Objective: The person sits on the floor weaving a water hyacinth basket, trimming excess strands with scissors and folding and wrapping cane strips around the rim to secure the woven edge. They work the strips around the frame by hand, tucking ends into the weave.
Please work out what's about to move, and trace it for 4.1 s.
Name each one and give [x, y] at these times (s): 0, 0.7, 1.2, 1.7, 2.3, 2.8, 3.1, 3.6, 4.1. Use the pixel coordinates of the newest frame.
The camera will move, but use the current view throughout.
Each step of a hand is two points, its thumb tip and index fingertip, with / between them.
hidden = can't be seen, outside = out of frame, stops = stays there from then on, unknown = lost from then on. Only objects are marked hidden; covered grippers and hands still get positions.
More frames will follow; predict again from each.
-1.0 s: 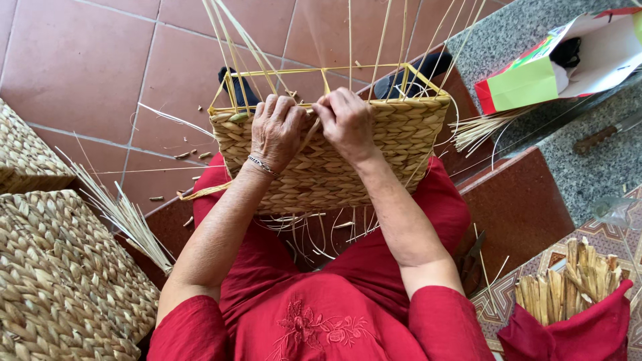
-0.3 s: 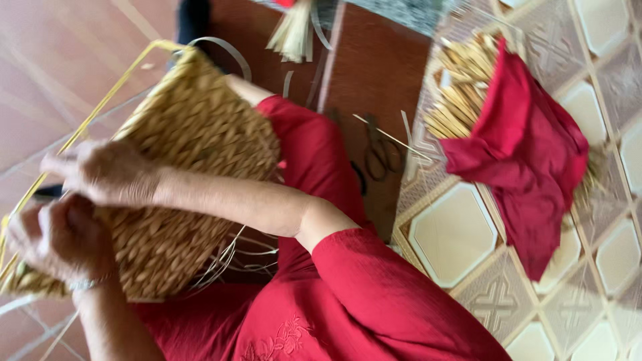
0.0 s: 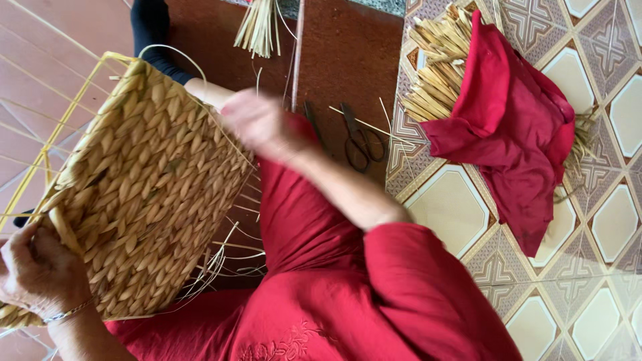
bundle of hyacinth stalks wrapped in red cloth: [497, 110] [497, 110] [497, 110] [497, 110] [497, 110] [501, 115] [482, 108] [484, 116] [475, 131]
left hand: [40, 247]/[45, 241] [29, 248]/[31, 240] [23, 246]/[26, 235] [22, 243]/[24, 236] [17, 244]/[17, 231] [20, 239]/[16, 234] [16, 251]/outside [105, 262]/[110, 260] [150, 235]/[155, 237]
right hand: [221, 112]/[215, 110] [410, 111]/[417, 104] [411, 113]/[415, 108] [420, 99]/[423, 96] [406, 105]/[408, 105] [407, 99]/[406, 93] [368, 82]/[367, 86] [387, 70]/[412, 48] [394, 119]/[401, 125]

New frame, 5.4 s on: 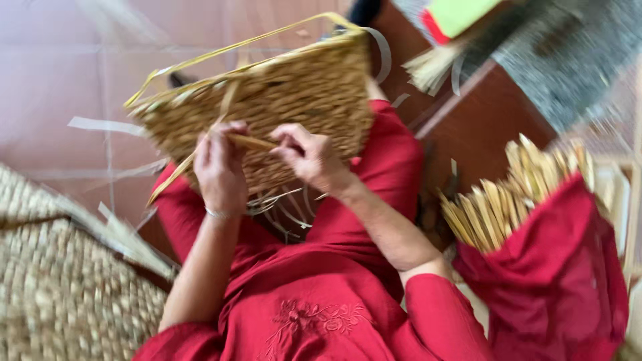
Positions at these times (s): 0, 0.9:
single dried hyacinth strand: [251, 143] outside
left hand: [218, 134]/[229, 131] [68, 103]/[66, 81]
right hand: [278, 152]/[275, 139] [250, 68]/[243, 55]

